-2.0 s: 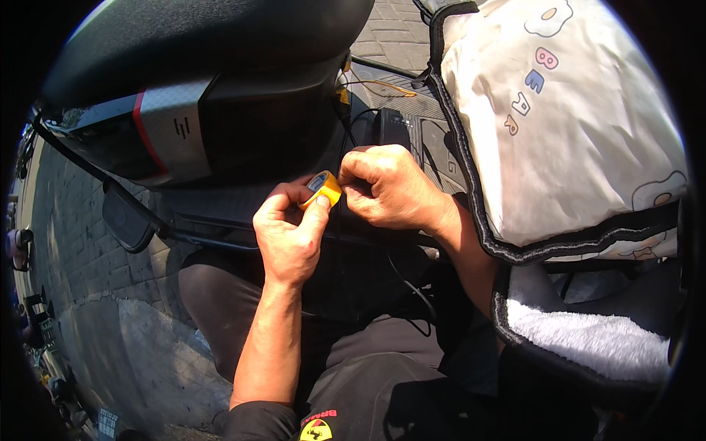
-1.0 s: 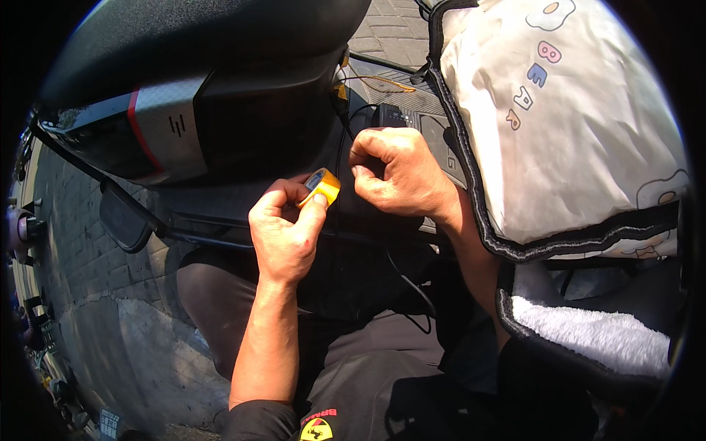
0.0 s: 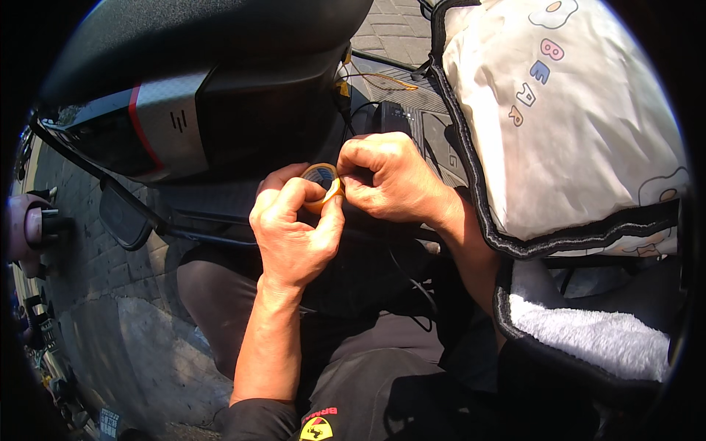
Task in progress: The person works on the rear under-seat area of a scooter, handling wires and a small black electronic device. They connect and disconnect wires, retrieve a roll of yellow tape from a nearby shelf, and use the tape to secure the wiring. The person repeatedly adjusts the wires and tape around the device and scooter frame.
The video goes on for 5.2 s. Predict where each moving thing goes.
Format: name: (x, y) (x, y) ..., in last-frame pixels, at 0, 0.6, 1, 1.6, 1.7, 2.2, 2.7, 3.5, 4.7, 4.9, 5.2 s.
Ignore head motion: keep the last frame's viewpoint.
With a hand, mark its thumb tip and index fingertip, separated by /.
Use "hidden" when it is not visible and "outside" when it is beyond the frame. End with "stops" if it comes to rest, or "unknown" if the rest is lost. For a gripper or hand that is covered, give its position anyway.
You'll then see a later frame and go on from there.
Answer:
yellow tape roll: (321, 185) (320, 183) (316, 190) (320, 187) (323, 186) (317, 189) (312, 181) (314, 182) (319, 195) (322, 197) (322, 204)
left hand: (332, 197)/(319, 195) (341, 194)/(330, 190) (349, 197)/(334, 189) (346, 193)/(333, 181) (348, 194)/(334, 179) (346, 193)/(333, 181) (329, 190)/(323, 183) (332, 199)/(323, 188) (322, 216)/(315, 210) (323, 219)/(317, 212) (322, 222)/(311, 218)
right hand: (345, 179)/(345, 170) (362, 175)/(363, 169) (370, 174)/(370, 170) (370, 171)/(369, 167) (371, 170)/(369, 166) (367, 170)/(366, 168) (348, 175)/(339, 166) (346, 175)/(343, 167) (343, 181)/(330, 159) (335, 178)/(332, 174) (342, 178)/(340, 176)

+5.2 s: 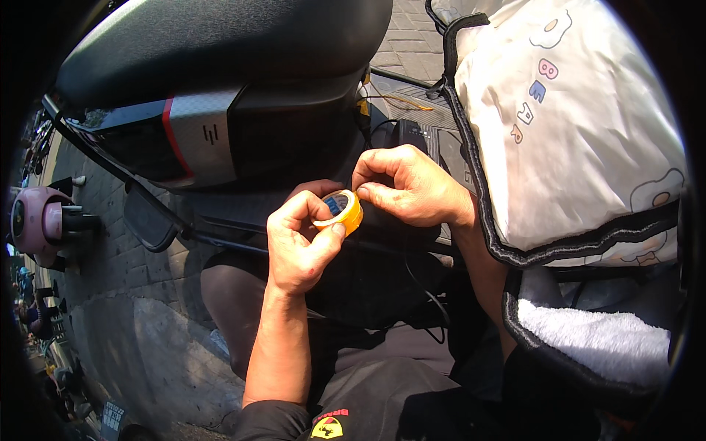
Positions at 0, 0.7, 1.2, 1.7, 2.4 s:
yellow tape roll: (340, 213) (339, 220) (351, 215) (323, 209) (294, 202)
left hand: (340, 229)/(329, 226) (350, 235)/(341, 224) (369, 220)/(355, 215) (319, 204)/(305, 192) (370, 173)/(370, 173)
right hand: (358, 190)/(356, 188) (369, 209)/(361, 202) (369, 177)/(375, 186) (372, 158)/(377, 165) (380, 174)/(383, 172)

